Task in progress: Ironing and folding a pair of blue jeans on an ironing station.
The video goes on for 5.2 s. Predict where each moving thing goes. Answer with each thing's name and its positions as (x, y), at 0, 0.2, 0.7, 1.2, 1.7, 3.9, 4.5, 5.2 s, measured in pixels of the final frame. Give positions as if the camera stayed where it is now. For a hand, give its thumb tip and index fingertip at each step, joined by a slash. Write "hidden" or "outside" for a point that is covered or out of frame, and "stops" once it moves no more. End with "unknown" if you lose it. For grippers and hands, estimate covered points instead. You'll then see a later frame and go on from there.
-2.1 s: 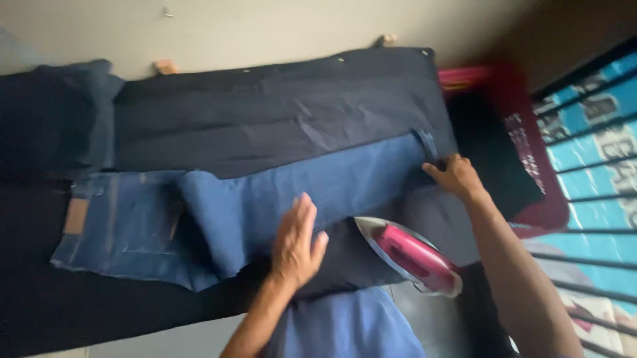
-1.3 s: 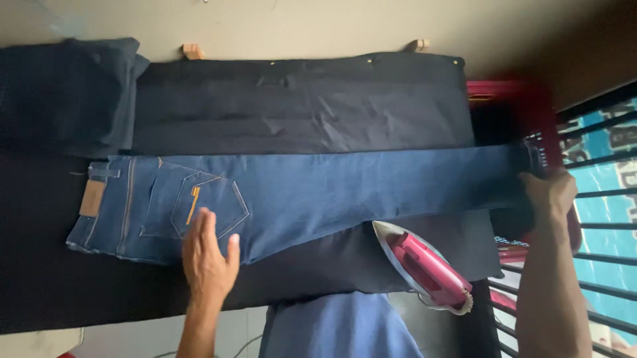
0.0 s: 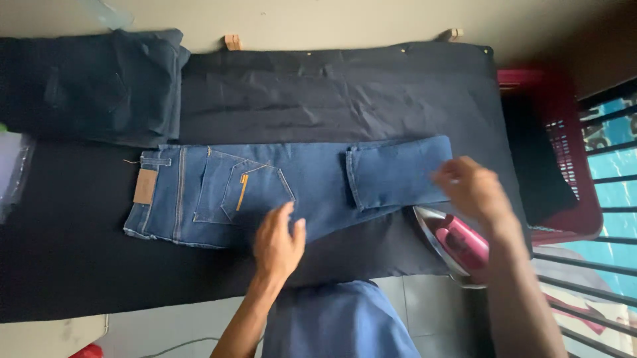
blue jeans: (294, 187) (283, 191) (291, 190) (297, 187) (306, 192) (298, 191) (282, 193) (282, 193)
pink clothes iron: (456, 244) (456, 244) (431, 248) (422, 244) (425, 254) (440, 240) (440, 240) (449, 210)
left hand: (303, 221)/(289, 202) (336, 190)/(319, 182) (361, 173)/(346, 171) (375, 165)/(365, 168) (376, 142)/(378, 144) (364, 175)/(341, 170) (361, 191)/(348, 159) (361, 202)/(342, 160)
right hand: (432, 178)/(441, 171) (432, 205)/(451, 189) (434, 255)/(445, 238) (420, 260)/(425, 229) (432, 227)/(426, 206) unknown

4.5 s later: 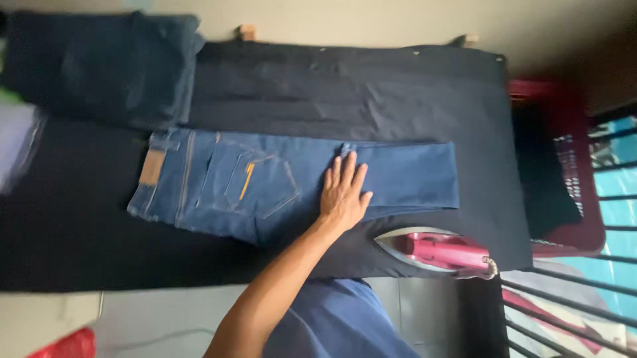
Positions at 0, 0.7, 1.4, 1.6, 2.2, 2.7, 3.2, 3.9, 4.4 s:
pink clothes iron: (438, 251) (456, 227) (454, 194) (442, 185) (403, 203) (393, 222) (365, 183) (365, 223) (383, 198)
left hand: (370, 196)/(362, 163) (368, 206)/(355, 162) (369, 207)/(356, 165) (363, 204)/(348, 161) (229, 181)/(194, 154) stops
right hand: outside/(467, 317) (470, 216)/(482, 234) (457, 174)/(472, 188) (446, 162)/(453, 175) (404, 181)/(413, 199) (394, 197)/(403, 216) (365, 158)/(375, 173) (365, 195)/(372, 209) (384, 174)/(393, 192)

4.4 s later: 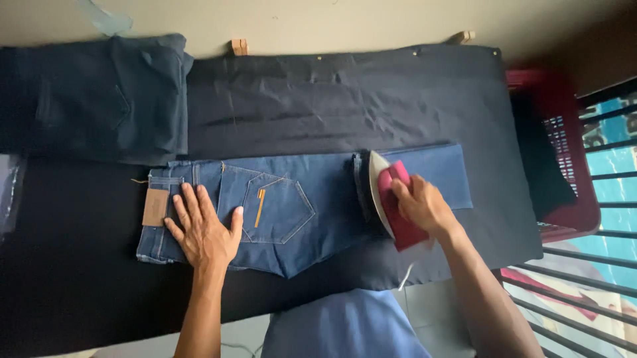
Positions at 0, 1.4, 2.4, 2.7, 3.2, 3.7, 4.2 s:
blue jeans: (304, 207) (304, 207) (304, 207) (304, 207) (304, 207) (301, 193) (251, 191)
pink clothes iron: (398, 202) (422, 203) (472, 196) (496, 189) (497, 175) stops
left hand: (239, 209)/(198, 186) (362, 199)/(352, 167) (387, 204)/(375, 169) (387, 204)/(375, 170) (377, 212)/(360, 179) (324, 223)/(310, 194) (209, 187)/(212, 188)
right hand: (396, 179)/(406, 195) (422, 181)/(433, 194) (480, 170)/(484, 183) (506, 165)/(514, 174) (441, 209)/(471, 197) (441, 181)/(461, 175) (238, 248)/(246, 219)

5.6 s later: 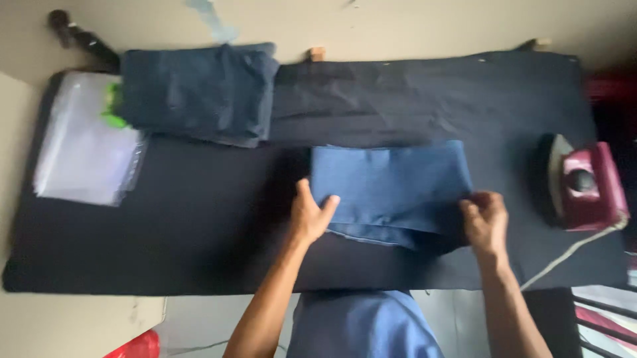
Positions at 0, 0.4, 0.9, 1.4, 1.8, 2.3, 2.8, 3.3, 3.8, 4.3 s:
blue jeans: (388, 197) (418, 202) (412, 201) (373, 195) stops
pink clothes iron: (587, 184) (587, 184) (587, 184) (577, 181) (551, 181) (386, 169) (365, 174) (361, 162) (336, 162) (354, 172)
left hand: (334, 198)/(309, 178) (383, 202)/(356, 164) (370, 170)/(344, 177) (318, 174)/(289, 167) (337, 190)/(309, 165) (315, 192)/(285, 167) (305, 193)/(281, 170) (309, 199)/(289, 178) stops
right hand: (461, 201)/(468, 195) (453, 220)/(476, 195) (468, 183)/(484, 157) (564, 174)/(607, 154) (545, 157)/(563, 168) (369, 150)/(397, 147) (349, 159)/(379, 157) (348, 149)/(376, 145) (324, 159)/(346, 146) (345, 181)/(359, 164)

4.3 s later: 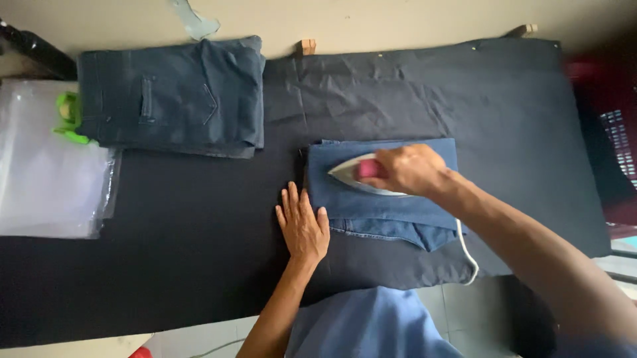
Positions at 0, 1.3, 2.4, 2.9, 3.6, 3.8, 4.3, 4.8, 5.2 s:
pink clothes iron: (376, 174) (481, 166) (470, 170) (370, 206) (509, 235) (472, 212) (341, 165) (359, 209) (462, 227)
left hand: (323, 209)/(302, 189) (337, 188)/(321, 158) (319, 189)/(320, 164) (316, 183)/(308, 155) (316, 189)/(307, 160) (318, 212)/(304, 191) (333, 234)/(322, 210) (297, 213)/(285, 192) (312, 206)/(296, 188)
right hand: (366, 184)/(378, 165) (469, 156)/(493, 156) (464, 160)/(472, 159) (368, 217)/(376, 199) (504, 235)/(519, 227) (467, 219)/(489, 208) (323, 170)/(342, 154) (347, 214)/(364, 197) (453, 231)/(471, 222)

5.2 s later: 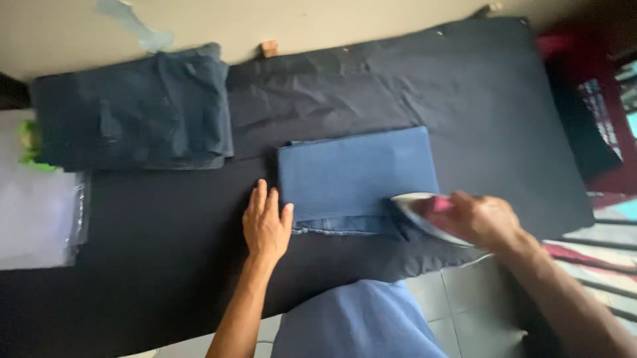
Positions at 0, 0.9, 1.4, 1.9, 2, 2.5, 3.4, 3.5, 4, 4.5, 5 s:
blue jeans: (358, 183) (358, 183) (365, 190) (360, 184) (360, 183) (414, 120) (382, 179) stops
pink clothes iron: (440, 217) (482, 136) (534, 142) (534, 142) (534, 142) (534, 142) (506, 143) (507, 141) (428, 167) (412, 167) (398, 174)
left hand: (291, 206)/(274, 189) (321, 177)/(294, 149) (298, 165)/(277, 161) (294, 164)/(292, 159) (291, 164)/(292, 158) (309, 168)/(305, 137) (335, 203)/(309, 195) (343, 203)/(313, 186) (373, 184)/(357, 153) (372, 184)/(355, 153) (353, 180)/(336, 151)
right hand: (433, 221)/(451, 210) (461, 122)/(479, 129) (430, 150)/(449, 132) (424, 147)/(423, 148) (427, 144)/(424, 143) (515, 129)/(516, 116) (505, 126)/(526, 121) (504, 125)/(524, 121) (423, 154)/(438, 151) (408, 163)/(415, 147) (388, 155)/(408, 153)

